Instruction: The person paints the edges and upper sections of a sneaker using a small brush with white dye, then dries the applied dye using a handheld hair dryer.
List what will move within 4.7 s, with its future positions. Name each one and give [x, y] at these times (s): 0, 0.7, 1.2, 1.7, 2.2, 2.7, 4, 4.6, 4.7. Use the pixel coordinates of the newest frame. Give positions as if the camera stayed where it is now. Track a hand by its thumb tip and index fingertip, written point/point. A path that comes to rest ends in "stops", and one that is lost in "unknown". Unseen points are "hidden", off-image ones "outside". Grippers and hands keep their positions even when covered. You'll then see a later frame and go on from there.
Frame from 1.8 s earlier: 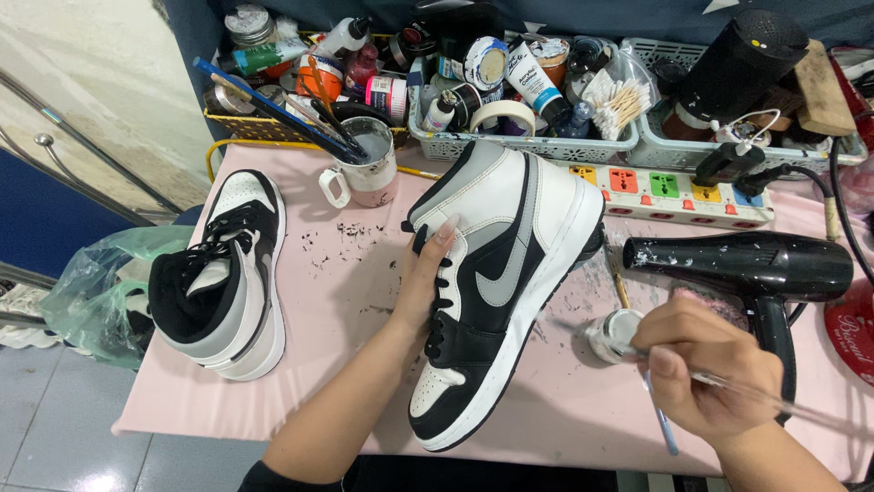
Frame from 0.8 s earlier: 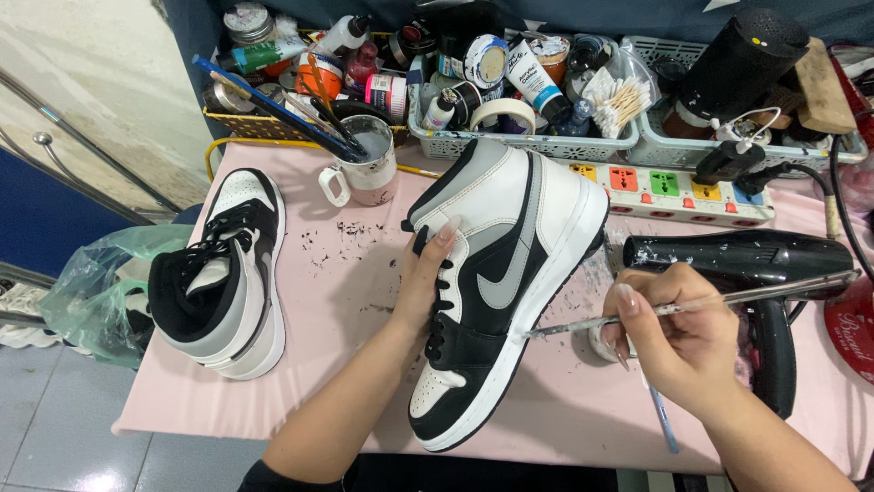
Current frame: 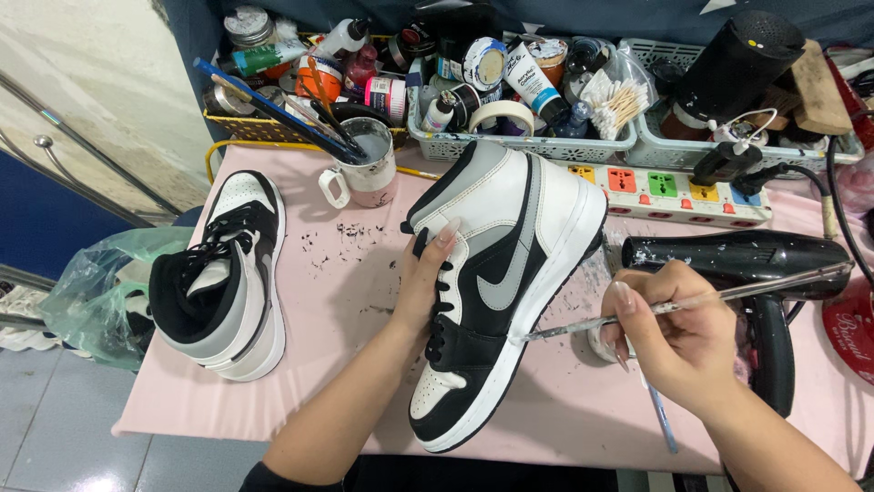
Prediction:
small paintbrush with clear handle: [686, 303] [697, 288] [690, 293] [706, 292] [692, 296] [718, 284] [735, 284] [682, 399] [692, 390]
right hand: [627, 297]/[644, 315] [638, 280]/[653, 299] [634, 284]/[651, 304] [644, 278]/[658, 299] [636, 283]/[648, 300] [651, 269]/[666, 289] [682, 257]/[702, 276] [622, 343]/[645, 354] [628, 339]/[652, 347]

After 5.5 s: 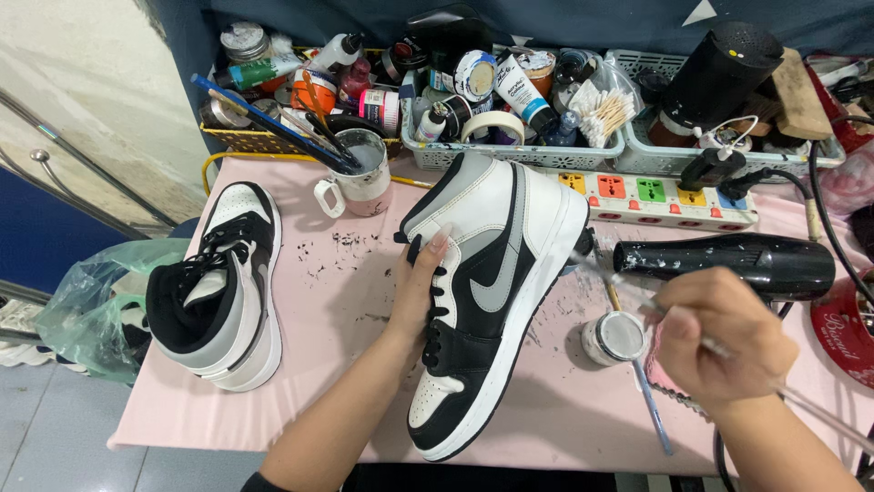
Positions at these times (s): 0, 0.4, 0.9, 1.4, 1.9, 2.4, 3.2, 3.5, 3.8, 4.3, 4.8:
small paintbrush with clear handle: [720, 347] [699, 362] [727, 337] [710, 379] [683, 376] [638, 414] [639, 418] [632, 433] [629, 446] [622, 469] [602, 490]
left hand: [445, 234]/[481, 229] [446, 234]/[482, 228] [443, 235]/[480, 230] [443, 235]/[459, 234] [451, 235]/[481, 228] [445, 235]/[468, 228] stops
right hand: [673, 304]/[697, 314] [635, 286]/[650, 310] [692, 295]/[723, 297] [640, 298]/[671, 317] [626, 308]/[659, 329] [593, 369]/[618, 375] [592, 364]/[619, 372] [586, 384]/[614, 392] [588, 397]/[614, 408] [582, 431]/[610, 437] [570, 460]/[608, 472]

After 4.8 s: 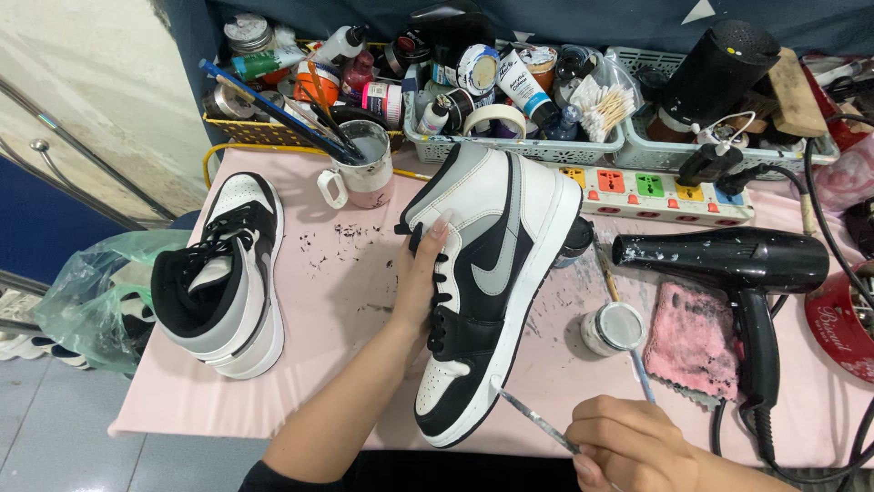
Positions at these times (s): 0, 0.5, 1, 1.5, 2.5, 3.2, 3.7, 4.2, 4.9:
black, white and grey high-top sneaker: [488, 280] [480, 274] [472, 273] [472, 266] [488, 293] [486, 288] [486, 286] [485, 286] [480, 294]
small paintbrush with clear handle: [601, 469] [641, 432] [744, 377] [720, 332] [769, 341] [715, 335] [708, 329] [675, 325] [756, 216]
left hand: [443, 222]/[474, 217] [440, 217]/[466, 211] [424, 216]/[476, 214] [419, 232]/[447, 227] [445, 261]/[469, 248] [440, 253]/[437, 240] stops
right hand: [569, 441]/[606, 452] [618, 392]/[628, 407] [768, 361]/[758, 369] [741, 332]/[717, 330] [716, 282]/[736, 295] [668, 276]/[685, 296] [665, 273]/[674, 286] [635, 272]/[648, 288] [705, 211]/[723, 220]

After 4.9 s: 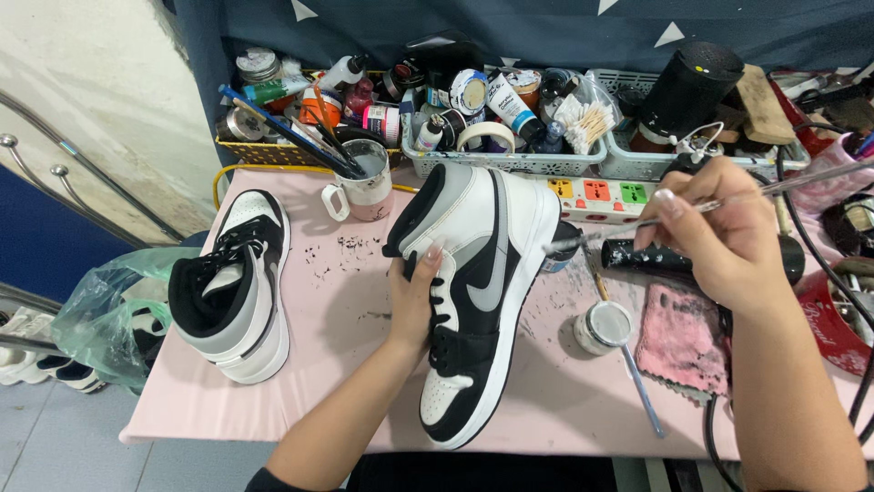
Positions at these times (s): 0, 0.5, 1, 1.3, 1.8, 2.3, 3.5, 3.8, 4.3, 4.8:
black, white and grey high-top sneaker: [474, 292] [472, 287] [471, 287] [469, 286] [469, 288] [467, 288] [462, 285] [449, 288] [456, 317] [467, 330]
small paintbrush with clear handle: [713, 205] [673, 160] [678, 153] [690, 140] [690, 123] [718, 215] [711, 297] [683, 336] [662, 373] [662, 373]
black hair dryer: [683, 261] [683, 261] [683, 261] [683, 261] [683, 261] [683, 261] [683, 261] [683, 261] [725, 261] [756, 246]
left hand: [433, 251]/[430, 243] [429, 245]/[428, 239] [427, 249]/[426, 241] [425, 247]/[426, 240] [424, 249]/[425, 241] [423, 247]/[427, 244] [394, 262]/[467, 261] [382, 269]/[410, 266] [398, 286]/[451, 288] [417, 288]/[437, 277]
right hand: [669, 203]/[685, 210] [630, 193]/[639, 196] [627, 194]/[641, 192] [650, 165]/[667, 165] [640, 147]/[658, 142] [636, 227]/[651, 219] [699, 304]/[700, 293] [672, 342]/[665, 321] [711, 319]/[749, 293] [744, 305]/[763, 304]

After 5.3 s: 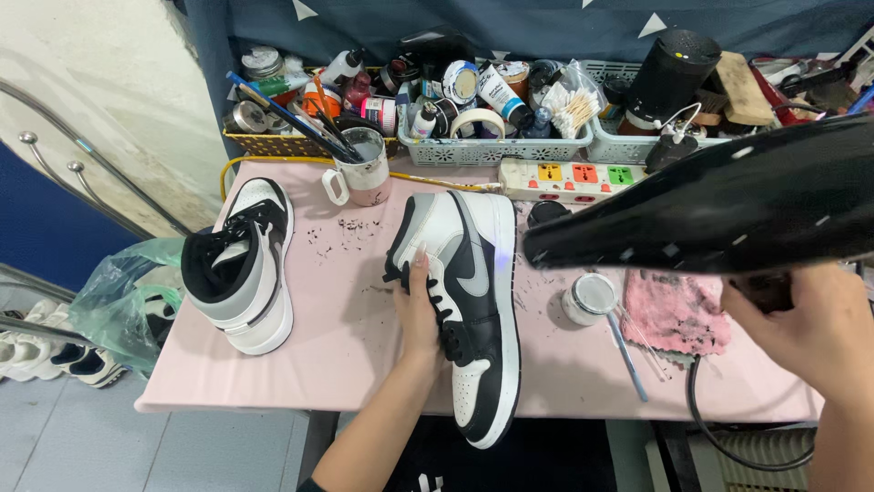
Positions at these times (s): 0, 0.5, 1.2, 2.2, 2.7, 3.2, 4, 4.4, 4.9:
black, white and grey high-top sneaker: [463, 298] [459, 298] [459, 299] [460, 302] [458, 299] [457, 299] [446, 280] [435, 269] [437, 266]
black hair dryer: [744, 202] [717, 229] [733, 180] [719, 155] [736, 167] [713, 154] [727, 282] [713, 295] [706, 299]
left hand: [419, 259]/[420, 261] [415, 257]/[431, 252] [414, 259]/[429, 253] [416, 259]/[434, 254] [414, 258]/[434, 253] [412, 257]/[430, 252] [397, 242]/[422, 232] [384, 233]/[402, 221] [392, 229]/[403, 222]
right hand: [724, 290]/[743, 263] [703, 299]/[719, 279] [717, 250]/[733, 235] [714, 236]/[738, 216] [728, 247]/[739, 227] [708, 232]/[729, 210] [711, 342]/[728, 308] [705, 337]/[727, 312] [715, 333]/[726, 315]

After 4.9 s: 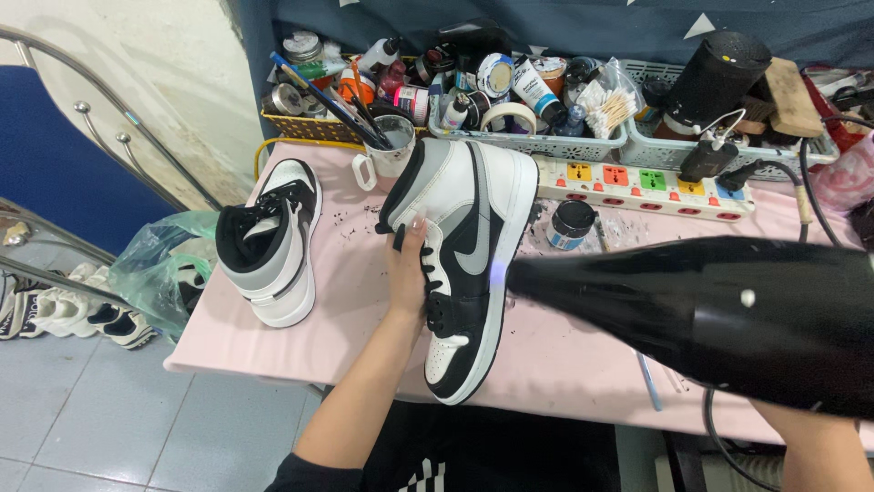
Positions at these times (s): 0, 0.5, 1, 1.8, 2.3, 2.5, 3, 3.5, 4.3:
black hair dryer: [737, 317] [710, 341] [731, 354] [743, 349] [728, 354] [726, 353] [718, 329] [747, 303] [718, 246]
left hand: [419, 220]/[430, 215] [422, 211]/[432, 204] [424, 212]/[437, 205] [424, 215]/[439, 212] [428, 219]/[439, 212] [425, 219]/[434, 210] [410, 216]/[425, 207] [417, 211]/[435, 202] [424, 204]/[452, 201]
right hand: [743, 354]/[757, 336] [744, 354]/[763, 337] [747, 351]/[769, 330] [750, 344]/[775, 318] [750, 332]/[775, 304] [749, 339]/[774, 310] [728, 368]/[745, 338] [721, 350]/[763, 319] [690, 307]/[717, 275]

